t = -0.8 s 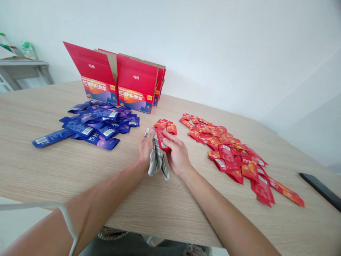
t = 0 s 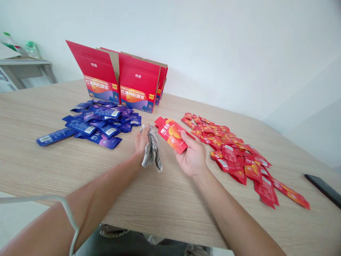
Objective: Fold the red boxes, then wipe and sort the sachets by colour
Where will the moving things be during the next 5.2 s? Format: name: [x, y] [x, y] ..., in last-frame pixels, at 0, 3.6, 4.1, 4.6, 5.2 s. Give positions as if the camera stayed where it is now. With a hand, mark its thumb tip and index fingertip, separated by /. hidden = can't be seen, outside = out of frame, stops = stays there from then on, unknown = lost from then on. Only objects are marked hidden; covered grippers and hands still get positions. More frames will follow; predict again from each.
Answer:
grey striped cloth: [152, 149] hidden hidden [149, 133] [161, 152]
red sachet: [172, 134] [180, 127] stops
red sachet: [189, 123] [156, 142] [163, 135] [166, 133] [168, 130]
right hand: [180, 129]/[175, 125] [143, 151]/[152, 129] [169, 132]/[168, 124] unknown

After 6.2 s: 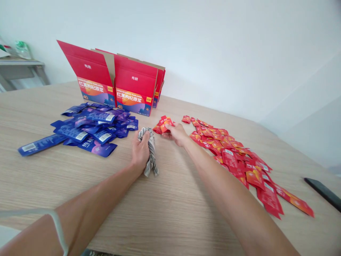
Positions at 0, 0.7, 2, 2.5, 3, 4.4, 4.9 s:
grey striped cloth: [150, 151] [157, 150] [152, 162] [148, 140] [160, 168] [150, 150] [151, 147]
red sachet: [186, 119] [186, 118] [161, 148] [153, 168] [166, 146] [165, 149] [158, 158]
left hand: [150, 131]/[148, 136] [161, 134]/[160, 136] [155, 136]/[157, 144] [152, 140]/[153, 147] [156, 137]/[160, 142] [150, 129]/[149, 134] [155, 134]/[151, 142]
right hand: [163, 123]/[166, 126] [181, 119]/[186, 116] [152, 156]/[155, 152] [139, 178]/[148, 143] [170, 141]/[167, 141] [168, 149]/[178, 126] [144, 162]/[152, 141]

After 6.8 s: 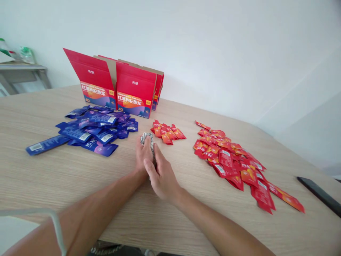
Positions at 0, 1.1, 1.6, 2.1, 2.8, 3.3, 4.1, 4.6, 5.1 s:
grey striped cloth: [149, 142] [143, 139] [160, 161] [150, 140] [154, 153] [158, 154] [150, 146] [150, 152] [154, 160]
red sachet: [155, 161] [152, 153] [167, 149] [157, 155] [164, 129] stops
red sachet: hidden hidden hidden hidden hidden [203, 138] [156, 148] [167, 139] [158, 143]
left hand: [151, 135]/[149, 141] [147, 136]/[147, 145] [159, 136]/[161, 144] [154, 135]/[151, 141] [155, 134]/[154, 137] [158, 136]/[157, 138] [153, 134]/[150, 142] [145, 129]/[148, 137] [147, 131]/[152, 139]
right hand: [142, 161]/[149, 142] [144, 164]/[146, 140] [169, 143]/[167, 139] [147, 157]/[149, 143] [166, 121]/[169, 123] [200, 133]/[203, 131] [145, 153]/[148, 135] [173, 136]/[172, 127] [161, 142]/[159, 138]

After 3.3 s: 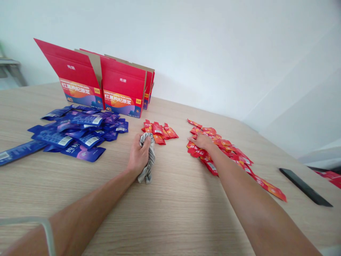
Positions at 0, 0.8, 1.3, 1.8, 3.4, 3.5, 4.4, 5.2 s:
grey striped cloth: [149, 156] [140, 149] [141, 155] [145, 163] hidden [145, 169] hidden [150, 161]
red sachet: [195, 137] [147, 151] [157, 141] [149, 145] [145, 149] [146, 149] [153, 150] [163, 131]
left hand: [149, 137]/[148, 139] [143, 135]/[140, 144] [135, 131]/[139, 139] [136, 132]/[142, 141] unknown
right hand: [192, 132]/[195, 129] [134, 158]/[138, 137] [163, 138]/[163, 127] [152, 144]/[151, 139] [144, 150]/[140, 137] [145, 149]/[138, 139] [153, 149]/[149, 133] [183, 121]/[186, 117]

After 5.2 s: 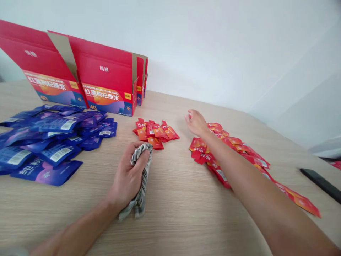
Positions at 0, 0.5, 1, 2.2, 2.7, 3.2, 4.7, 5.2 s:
grey striped cloth: [140, 179] [143, 177] [141, 178] [119, 166] [128, 180] [139, 196] [139, 185] [123, 172]
red sachet: [195, 122] [194, 120] hidden [147, 163] [119, 200] [132, 158] [141, 161] [123, 185]
left hand: [149, 150]/[147, 152] [151, 150]/[149, 152] [149, 149]/[147, 151] [111, 134]/[112, 143] unknown
right hand: [184, 117]/[187, 112] [193, 123]/[199, 119] unknown

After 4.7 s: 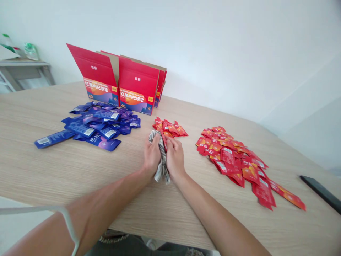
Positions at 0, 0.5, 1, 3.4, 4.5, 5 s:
grey striped cloth: [161, 156] [149, 149] [151, 146] hidden [153, 147] [148, 134]
red sachet: [164, 141] [157, 147] [162, 121] [162, 128] stops
red sachet: hidden hidden hidden [156, 144] [176, 131] [156, 150]
left hand: [159, 131]/[159, 137] [146, 126]/[146, 133] [151, 126]/[150, 132] unknown
right hand: [168, 137]/[165, 133] [154, 145]/[152, 135] [168, 119]/[168, 117] [147, 147]/[148, 133] [170, 144]/[176, 119] [146, 154]/[149, 134]

